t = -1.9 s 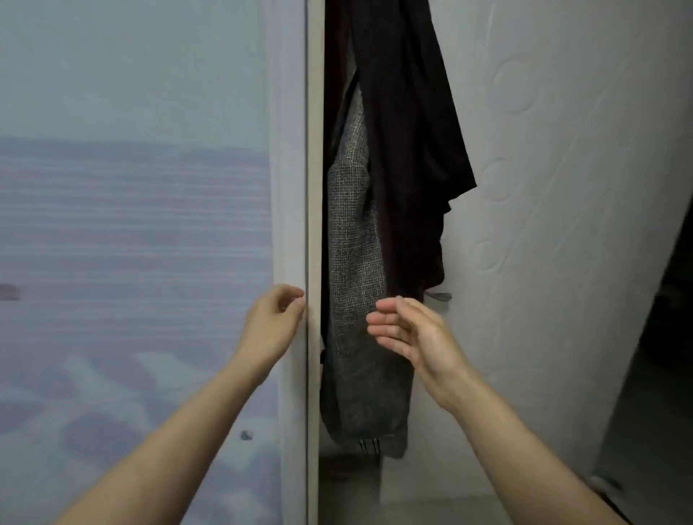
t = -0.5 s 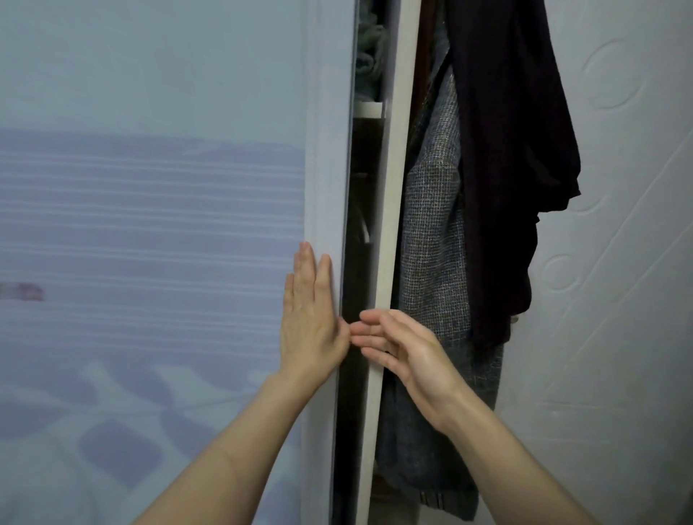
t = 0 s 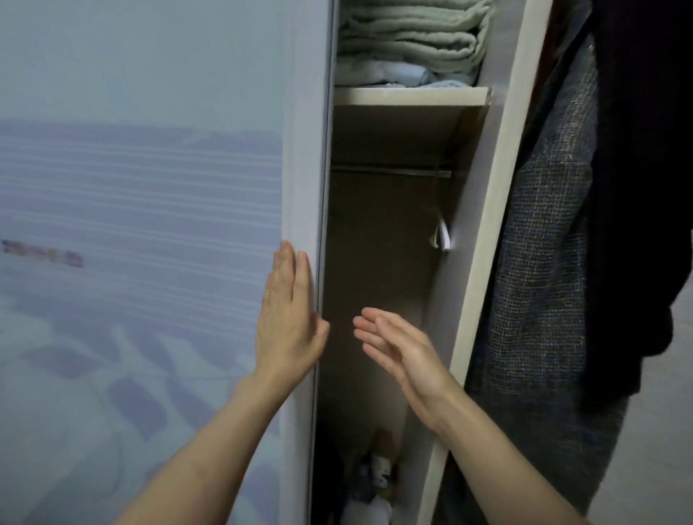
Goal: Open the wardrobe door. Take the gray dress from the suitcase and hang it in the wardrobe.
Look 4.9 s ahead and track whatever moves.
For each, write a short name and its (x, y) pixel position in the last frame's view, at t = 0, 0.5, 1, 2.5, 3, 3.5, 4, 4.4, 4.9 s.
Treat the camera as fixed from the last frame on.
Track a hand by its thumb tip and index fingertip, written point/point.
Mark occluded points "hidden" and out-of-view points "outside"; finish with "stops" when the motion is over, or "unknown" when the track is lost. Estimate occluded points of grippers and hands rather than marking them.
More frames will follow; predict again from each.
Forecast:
blue patterned sliding wardrobe door: (141, 265) (46, 278) outside outside outside stops
left hand: (318, 316)/(301, 249) (204, 296)/(187, 241) (114, 285)/(100, 232) outside outside outside outside outside outside
right hand: (373, 316)/(358, 307) (281, 317)/(269, 312) (183, 284)/(175, 281) (59, 244)/(48, 247) (25, 278)/outside outside outside outside outside

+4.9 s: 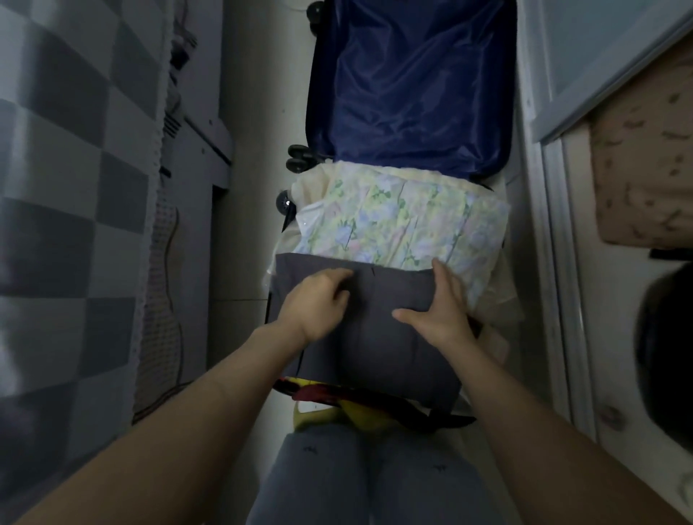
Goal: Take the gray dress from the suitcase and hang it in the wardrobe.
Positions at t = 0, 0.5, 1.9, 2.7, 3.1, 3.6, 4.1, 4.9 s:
dark gray dress: (370, 330) (416, 226) hidden hidden hidden hidden hidden hidden
left hand: (344, 286)/(350, 265) (378, 212)/(362, 197) unknown
right hand: (391, 306)/(433, 256) (506, 248)/(535, 238) unknown

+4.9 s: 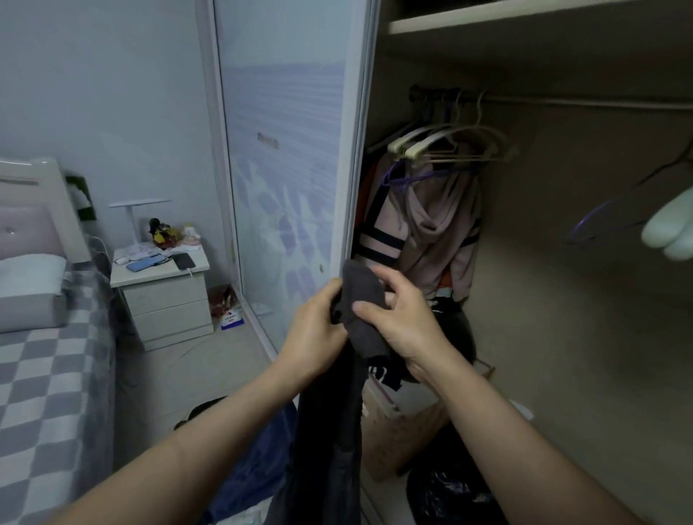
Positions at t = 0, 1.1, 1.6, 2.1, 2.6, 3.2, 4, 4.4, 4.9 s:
dark gray dress: (334, 406) (461, 410) (418, 425) (426, 401) (501, 408) (506, 449) outside outside outside
left hand: (360, 313)/(364, 285) (413, 251)/(435, 249) (420, 245)/(443, 237) (394, 297)/(408, 296) (448, 260)/(476, 210) (521, 312)/(564, 265) outside outside outside
right hand: (351, 305)/(362, 271) (522, 263)/(514, 257) (448, 289)/(443, 284) (493, 226)/(491, 224) (649, 268)/(642, 260) (598, 398)/(601, 374) outside outside outside

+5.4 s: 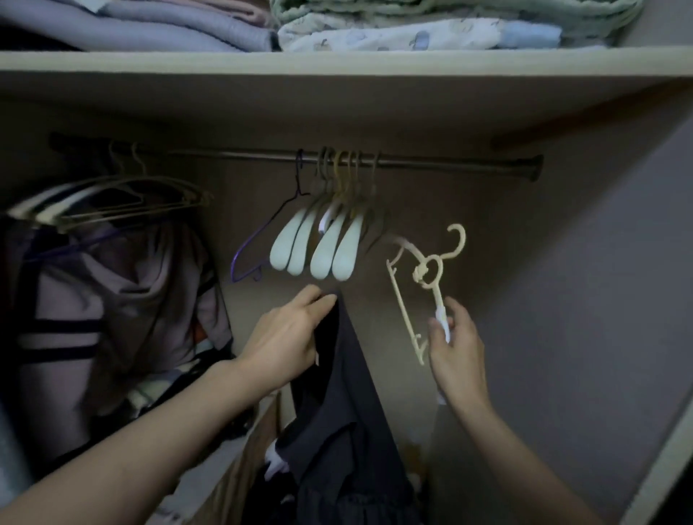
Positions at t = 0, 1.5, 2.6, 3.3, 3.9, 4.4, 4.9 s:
dark gray dress: (344, 449) outside outside outside outside outside outside
pale yellow bear hanger: (426, 287) (58, 436) outside outside (22, 420) (91, 409) (186, 356)
left hand: (302, 328)/(333, 296) outside outside outside outside (84, 368)/(92, 369) (92, 384)/(93, 377)
right hand: (435, 317)/(441, 294) (137, 441)/(97, 453) (78, 517)/(58, 519) (134, 476)/(128, 477) (147, 387)/(144, 342) (179, 382)/(168, 382) (234, 343)/(249, 346)

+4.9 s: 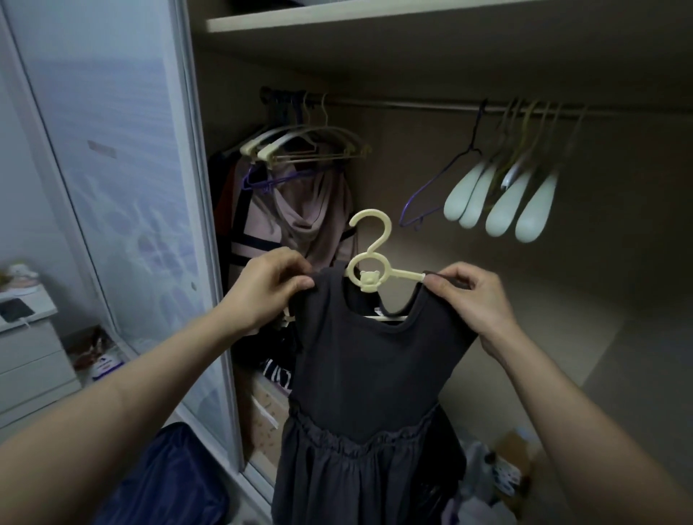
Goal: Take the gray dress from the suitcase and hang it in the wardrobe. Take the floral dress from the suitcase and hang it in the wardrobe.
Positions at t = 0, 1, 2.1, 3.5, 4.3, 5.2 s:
dark gray dress: (366, 417) (565, 434) outside (628, 371) hidden hidden
pale yellow bear hanger: (369, 278) (585, 261) outside hidden hidden hidden
left hand: (310, 281)/(312, 276) (492, 245)/(485, 243) (636, 223)/(657, 216) (320, 325)/(334, 319) (109, 508)/(129, 489) outside
right hand: (418, 275)/(425, 282) outside outside (418, 318)/(403, 297) (221, 456)/(203, 445) outside

